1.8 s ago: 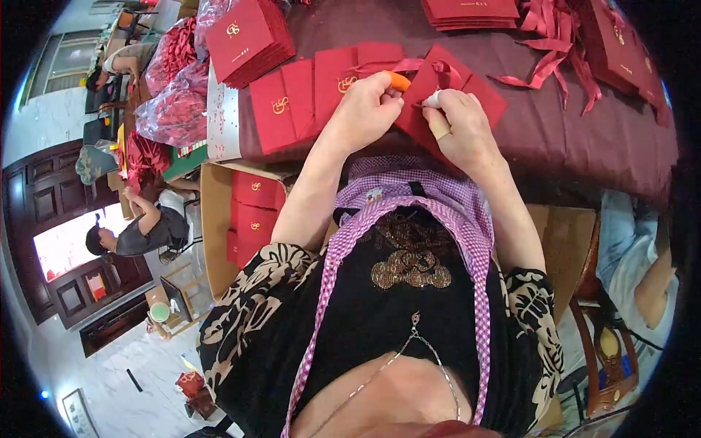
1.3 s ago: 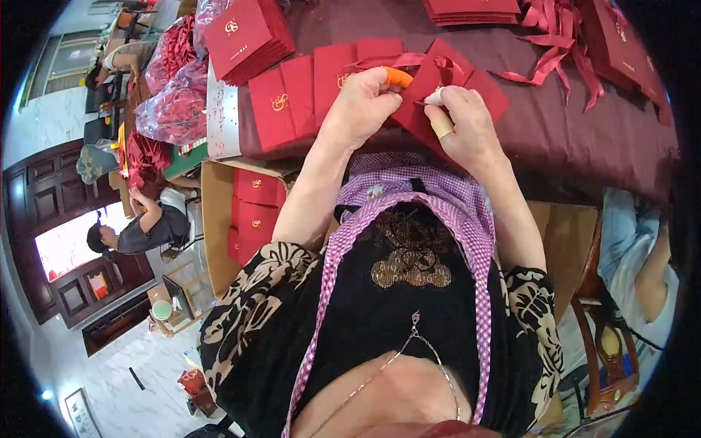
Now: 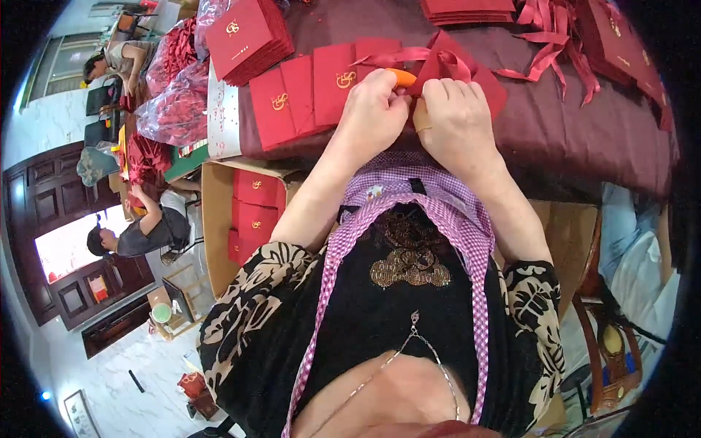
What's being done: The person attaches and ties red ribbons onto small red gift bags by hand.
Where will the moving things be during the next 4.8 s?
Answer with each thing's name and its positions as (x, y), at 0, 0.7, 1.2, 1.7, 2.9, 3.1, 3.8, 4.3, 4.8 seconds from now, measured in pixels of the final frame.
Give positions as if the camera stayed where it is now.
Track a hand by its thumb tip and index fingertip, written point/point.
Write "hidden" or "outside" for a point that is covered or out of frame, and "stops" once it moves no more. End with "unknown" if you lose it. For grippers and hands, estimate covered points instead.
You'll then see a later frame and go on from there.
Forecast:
red gift bag with gold logo: (456, 85) (450, 77) (448, 81) (454, 80) (452, 134) (454, 150) (470, 180) (467, 150) (468, 112)
red satin ribbon: (438, 58) (434, 51) (439, 52) (436, 55) (449, 125) (449, 145) (415, 109) (449, 84) hidden
left hand: (404, 96)/(409, 80) (408, 93)/(412, 77) (404, 89)/(408, 74) (403, 91)/(409, 77) (418, 115)/(425, 107) (413, 124)/(418, 118) (363, 75)/(371, 69) (420, 108)/(431, 80) (410, 86)/(409, 71)
right hand: (425, 99)/(433, 100) (427, 94)/(437, 94) (432, 93)/(441, 94) (425, 100)/(429, 98) (449, 96)/(436, 80) (448, 115)/(444, 106) (467, 142)/(478, 137) (473, 92)/(474, 90) (475, 60)/(474, 45)

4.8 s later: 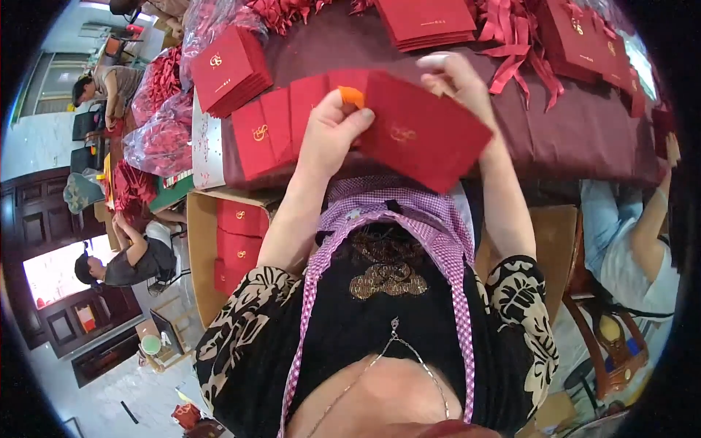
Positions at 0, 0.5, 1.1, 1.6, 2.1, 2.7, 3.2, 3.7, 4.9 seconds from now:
red gift bag with gold logo: (422, 129) (389, 123) (388, 129) (391, 131) (391, 132) (397, 140) (396, 157) (404, 146) (397, 126)
red satin ribbon: hidden hidden hidden hidden hidden hidden (354, 148) (363, 130) (367, 76)
red satin ribbon: (505, 74) (497, 64) (478, 97) (479, 98) (477, 97) (478, 88) (365, 103) (422, 114) (419, 106)
left hand: (368, 111)/(366, 99) (359, 102)/(357, 94) (368, 102)/(365, 93) (368, 104)/(367, 94) (364, 102)/(368, 91) (374, 107)/(379, 97) (337, 90)/(344, 87) (350, 120)/(362, 101) (358, 109)/(351, 107)
right hand: (426, 81)/(424, 68) (462, 74)/(464, 69) (392, 102)/(397, 96) (391, 101)/(395, 96) (393, 95)/(399, 94) (400, 87)/(390, 79) (412, 106)/(403, 100) (412, 90)/(406, 85) (464, 110)/(455, 98)

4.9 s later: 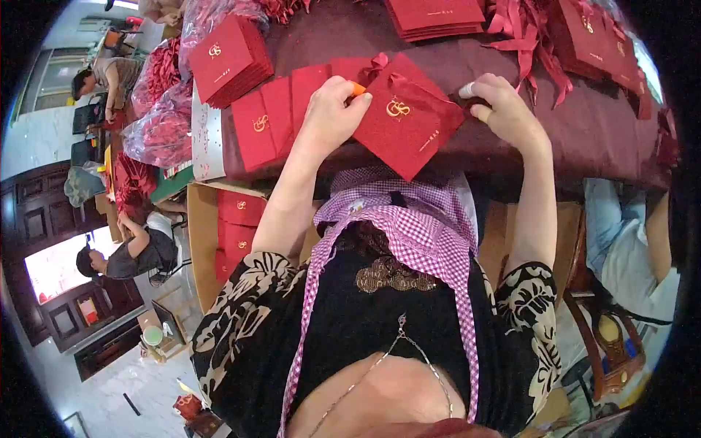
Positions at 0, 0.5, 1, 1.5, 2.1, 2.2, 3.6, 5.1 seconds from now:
red gift bag with gold logo: (407, 116) (407, 104) (396, 87) (389, 88) (402, 89) (402, 89) (423, 81) (414, 83)
red satin ribbon: (377, 64) (372, 53) (354, 46) (345, 50) (356, 50) (357, 50) (371, 48) (358, 61)
red satin ribbon: (432, 96) (455, 71) (422, 57) (436, 58) (424, 66) (424, 67) (420, 65) (408, 61)
left hand: (367, 97)/(359, 95) (368, 85)/(359, 87) (359, 77)/(351, 81) (352, 81)/(339, 78) (356, 93)/(360, 83) (358, 94)/(363, 83) (382, 103)/(383, 85) (382, 108)/(381, 100)
right hand: (477, 103)/(468, 90) (507, 88)/(498, 71) (492, 81)/(493, 61) (482, 56)/(479, 46) (444, 90)/(436, 79) (440, 92)/(433, 80) (400, 106)/(413, 102) (405, 109)/(412, 101)

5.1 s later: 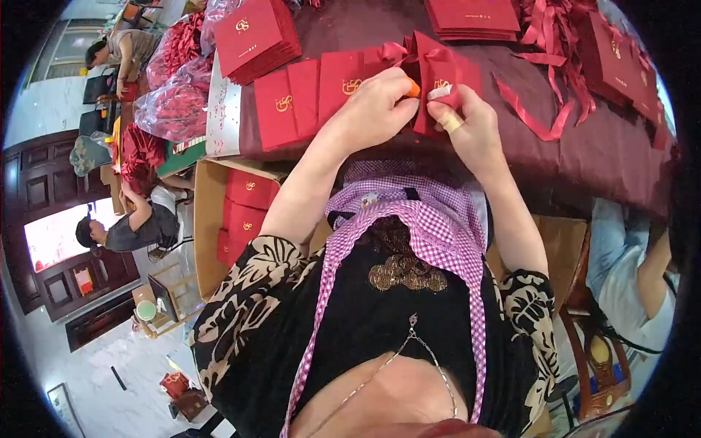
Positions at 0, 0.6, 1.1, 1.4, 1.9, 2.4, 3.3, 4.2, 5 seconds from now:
red gift bag with gold logo: (445, 82) (438, 167) (443, 165) (432, 144) (429, 15) outside (458, 10) (459, 0) (459, 0)
red gift bag with gold logo: (355, 83) (355, 83) (355, 83) (355, 83) (355, 83) (355, 83) (355, 83) (350, 90) (373, 98)
red satin ribbon: (440, 59) (440, 167) (416, 101) (417, 79) outside outside hidden outside hidden
red satin ribbon: (543, 134) (543, 134) (543, 134) (543, 134) (543, 134) (543, 134) (522, 106) (491, 103) (496, 101)
left hand: (411, 102)/(410, 95) (406, 139)/(411, 133) (357, 79)/(361, 69) (403, 98)/(396, 57) outside outside (465, 1)/outside (326, 66)/(315, 77) (353, 79)/(346, 62)
right hand: (433, 107)/(440, 100) (443, 142)/(443, 133) (453, 139)/(459, 132) (441, 105)/(440, 90) (481, 60)/(440, 26) (501, 11)/outside (500, 63)/(502, 51) (405, 96)/(408, 90) (420, 93)/(420, 83)

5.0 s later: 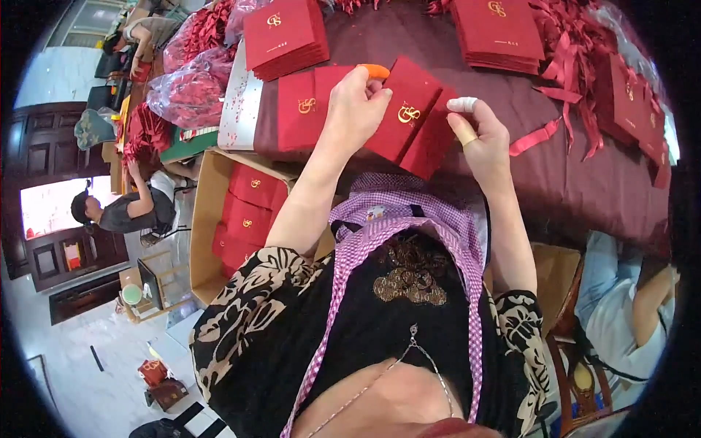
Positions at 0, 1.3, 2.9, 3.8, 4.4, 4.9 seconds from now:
red gift bag with gold logo: (412, 116) (436, 145) (450, 147) (443, 168) (449, 138) (438, 125)
red satin ribbon: (532, 139) (534, 144) (538, 149) (444, 138) (445, 126) (454, 112)
left hand: (387, 92)/(382, 74) (421, 113)/(422, 99) (434, 118)/(440, 108) (396, 91)/(390, 77) (424, 135)/(419, 130) (412, 114)/(410, 112)
right hand: (452, 117)/(453, 107) (451, 117)/(455, 115) (462, 122)/(464, 116) (474, 123)/(471, 117) (467, 86)/(457, 69) (512, 145)/(512, 129)

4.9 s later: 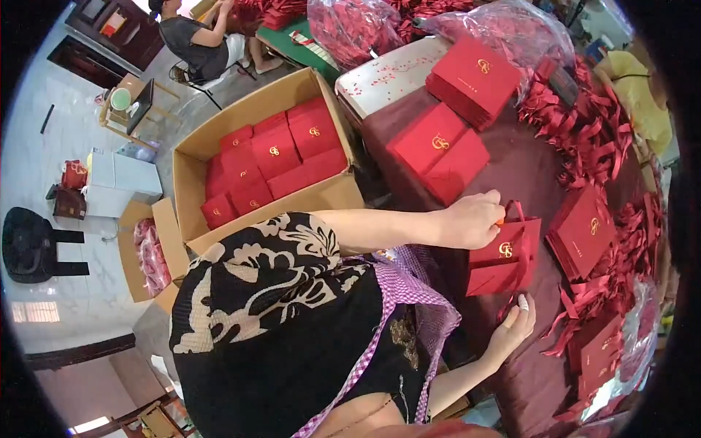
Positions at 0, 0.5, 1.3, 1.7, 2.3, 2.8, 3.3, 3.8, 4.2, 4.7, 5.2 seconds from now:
red gift bag with gold logo: (503, 256) (504, 259) (508, 255) (504, 256) (512, 258) (512, 258) (519, 252) (524, 249) (525, 253) (523, 267) (529, 262)
red satin ribbon: (522, 263) (523, 260) (542, 277) (535, 255) (531, 253) (532, 254) (533, 256) (519, 229) (519, 228) (523, 234) (527, 232)
left hand: (494, 231)/(492, 227) (496, 231)/(495, 227) (498, 226)/(498, 217) (487, 229)/(494, 223) (483, 234)/(494, 228) (485, 241)/(496, 233) (492, 243)/(501, 237) (497, 262)/(498, 257) (498, 261)/(497, 251) (504, 265)/(501, 256) (507, 261)/(504, 255)
right hand: (516, 307)/(526, 298) (513, 295)/(520, 296) (539, 339)/(548, 319) (514, 281)/(523, 277) (493, 259)/(501, 257) (494, 257)/(500, 259) (494, 258)/(499, 262) (502, 264)/(504, 266) (499, 261)/(503, 264) (508, 266)/(511, 270) (509, 262)/(514, 266)

